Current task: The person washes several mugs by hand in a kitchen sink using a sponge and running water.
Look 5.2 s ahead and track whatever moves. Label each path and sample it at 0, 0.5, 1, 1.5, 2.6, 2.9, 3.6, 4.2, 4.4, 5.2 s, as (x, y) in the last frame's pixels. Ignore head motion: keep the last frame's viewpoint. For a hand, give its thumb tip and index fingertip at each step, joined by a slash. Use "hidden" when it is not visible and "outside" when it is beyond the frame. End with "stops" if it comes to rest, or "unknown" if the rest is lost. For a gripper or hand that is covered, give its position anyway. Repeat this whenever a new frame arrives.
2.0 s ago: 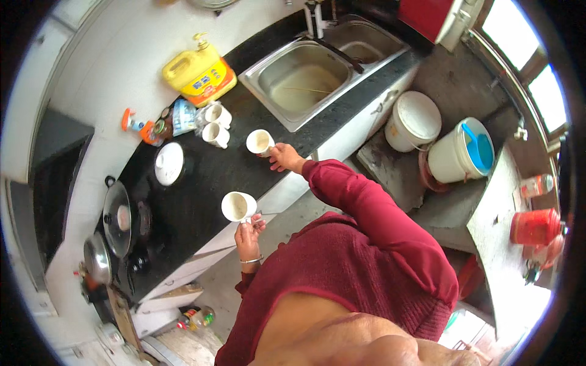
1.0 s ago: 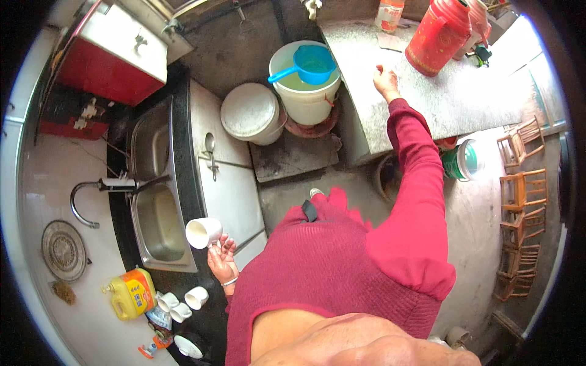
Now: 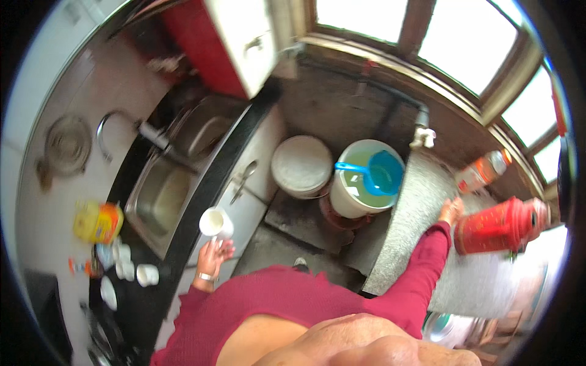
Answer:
white mug with cartoon print: (216, 223) (196, 224) (150, 227) (134, 213) (126, 172) (130, 173) (129, 179) (129, 173) (131, 176) (136, 182)
gray dish sponge: (455, 203) (386, 184) (210, 169) (167, 145) (175, 154) (137, 146) (124, 171) hidden hidden (133, 174)
metal faucet handle: hidden (157, 133) (157, 133) (162, 130) (169, 135) (167, 135) stops
left hand: (214, 240)/(224, 239) (196, 238)/(207, 236) (151, 242)/(161, 238) (134, 224)/(144, 222) (126, 179)/(135, 179) (132, 181)/(139, 184) (135, 185)/(138, 189) (127, 182)/(124, 180) (121, 178)/(125, 175) (124, 182)/(133, 179)
right hand: (449, 201)/(455, 200) (398, 173)/(399, 169) (209, 153)/(209, 157) (168, 130)/(167, 135) (174, 144)/(173, 147) (145, 138)/(145, 135) (133, 184)/(131, 188) (133, 182)/(135, 179) (122, 179)/(124, 181) (147, 183)/(141, 181)

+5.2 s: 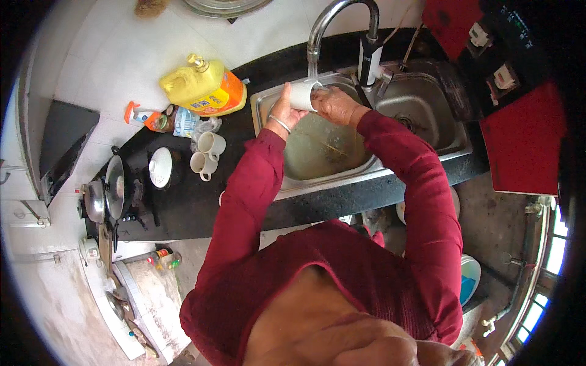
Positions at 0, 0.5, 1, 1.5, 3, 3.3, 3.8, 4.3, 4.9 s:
white mug with cartoon print: (304, 95) (310, 98) (305, 90) (307, 98) (314, 105) (307, 105) (302, 102) (295, 101) (297, 96)
gray dish sponge: (318, 93) hidden hidden hidden (311, 92) (326, 79) (309, 97) (303, 91) (315, 100)
left hand: (287, 83)/(300, 85) (293, 86)/(301, 88) (289, 87)/(300, 85) (287, 88)/(296, 88) (317, 103)/(308, 102) (291, 95)/(295, 105) (296, 101)/(303, 106) stops
right hand: (319, 112)/(313, 103) (303, 116)/(304, 107) (298, 97)/(298, 100) (307, 119)/(304, 113) (307, 92)/(315, 99) (332, 78)/(330, 81) (313, 107)/(308, 96) (307, 102)/(305, 91) (313, 102)/(315, 88)

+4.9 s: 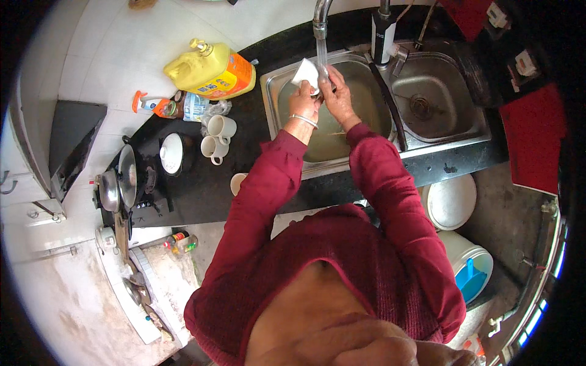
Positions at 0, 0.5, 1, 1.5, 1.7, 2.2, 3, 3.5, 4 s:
white mug with cartoon print: (307, 76) (309, 79) (307, 77) (333, 80) (329, 79) (312, 83) (310, 93) (317, 87) (307, 80)
gray dish sponge: (326, 80) (328, 82) (319, 75) (317, 74) (316, 73) (314, 71) (309, 72) (339, 91) (338, 86)
left hand: (304, 79)/(310, 88) (306, 83)/(311, 90) (310, 86)/(317, 91) (323, 89)/(325, 101) (319, 90)/(324, 108) (315, 97)/(309, 100) (313, 108)/(305, 106) (314, 103)/(311, 103) (289, 83)/(301, 97)
right hand: (324, 82)/(326, 68) (322, 86)/(326, 69) (317, 78)/(319, 66) (353, 69)/(333, 70) (348, 69)/(334, 70) (322, 79)/(313, 66) (312, 79)/(307, 70) (340, 77)/(321, 78) (344, 83)/(340, 72)

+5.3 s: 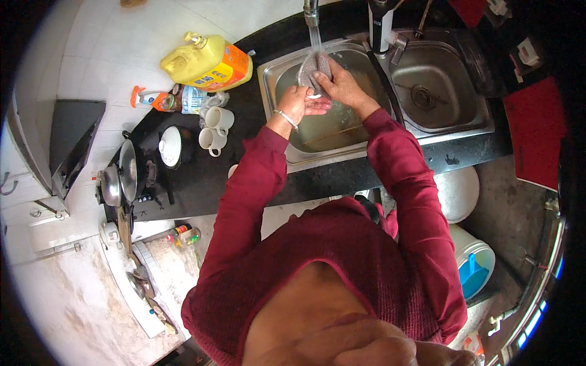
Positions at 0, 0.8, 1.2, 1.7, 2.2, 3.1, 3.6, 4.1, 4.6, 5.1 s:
white mug with cartoon print: (311, 81) (309, 76) (303, 66) (224, 117) (206, 169) stops
gray dish sponge: (315, 71) (326, 63) (337, 90) (349, 97) (334, 96) (336, 90) (308, 102) (310, 79) (334, 56) (320, 64)
left hand: (304, 78)/(311, 95) (310, 92)/(305, 92) (297, 87)/(291, 84) (223, 131)/(232, 135) (207, 175)/(215, 177) (200, 129)/(226, 107) (281, 103)/(287, 81) (288, 71)/(293, 58) (287, 60)/(292, 43) (291, 62)/(325, 54)
right hand: (322, 68)/(321, 63) (322, 64)/(326, 64) (337, 80)/(334, 85) (348, 84)/(346, 88) (337, 85)/(333, 87) (344, 84)/(335, 83) (307, 106)/(305, 101) (312, 86)/(313, 77) (327, 65)/(326, 66) (322, 57)/(317, 58)

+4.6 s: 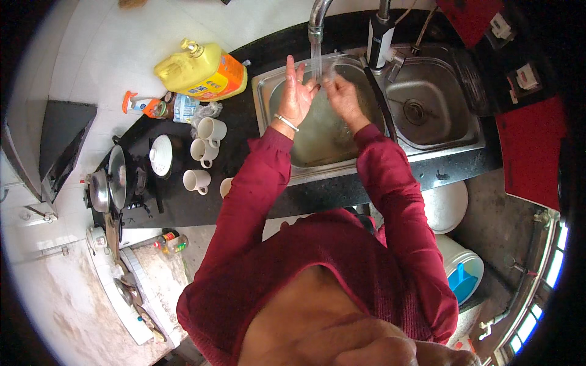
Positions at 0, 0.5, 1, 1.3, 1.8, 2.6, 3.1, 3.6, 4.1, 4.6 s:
white mug with red flower print: (226, 188) (226, 188) (226, 188) (226, 188) (226, 188) (226, 188) (226, 188) (236, 188) (245, 147) (304, 83)
gray dish sponge: (331, 71) (316, 79) (309, 78) (327, 93) (328, 89) (316, 90) (319, 93) (321, 95) (328, 96) (310, 89)
left hand: (286, 75)/(291, 57) (290, 77)/(324, 70) (290, 77)/(300, 65) (303, 81)/(315, 83) (294, 81)/(302, 82) (297, 73)/(310, 77) (208, 177)/(199, 167) (248, 201)/(247, 200) (248, 162)/(253, 161) (300, 101)/(305, 100)
right hand: (324, 81)/(323, 81) (319, 72)/(314, 72) (320, 86)/(314, 88) (337, 79)/(318, 82) (329, 79)/(323, 80) (316, 98)/(310, 81) (332, 83)/(322, 83) (331, 86)/(322, 84) (337, 87)/(326, 85) (301, 106)/(305, 95)

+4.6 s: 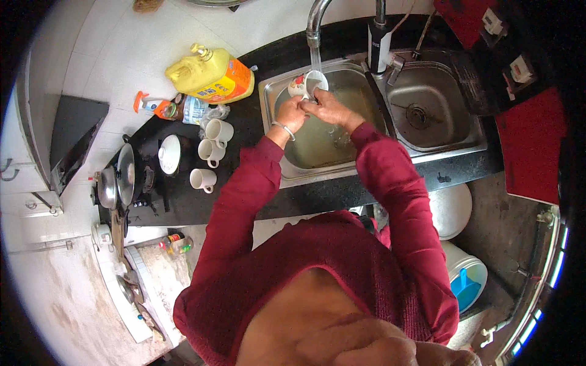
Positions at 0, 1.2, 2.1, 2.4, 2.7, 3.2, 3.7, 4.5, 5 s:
gray dish sponge: (313, 92) (316, 104) (319, 99) (320, 99) (319, 101) (310, 91) (313, 91) (318, 91) (323, 89)
left hand: (305, 104)/(309, 104) (301, 78)/(303, 76) (297, 81)/(304, 81) (296, 78)/(304, 82) (294, 78)/(304, 80) (290, 80)/(297, 73) (292, 77)/(308, 78) (294, 78)/(305, 82) (296, 78)/(310, 89)
right hand: (304, 108)/(309, 98) (313, 106)/(310, 102) (309, 110)/(314, 108) (319, 114)/(311, 103) (318, 112)/(309, 103) (300, 84)/(302, 88) (304, 94)/(314, 99) (306, 101)/(314, 105) (326, 105)/(329, 100)

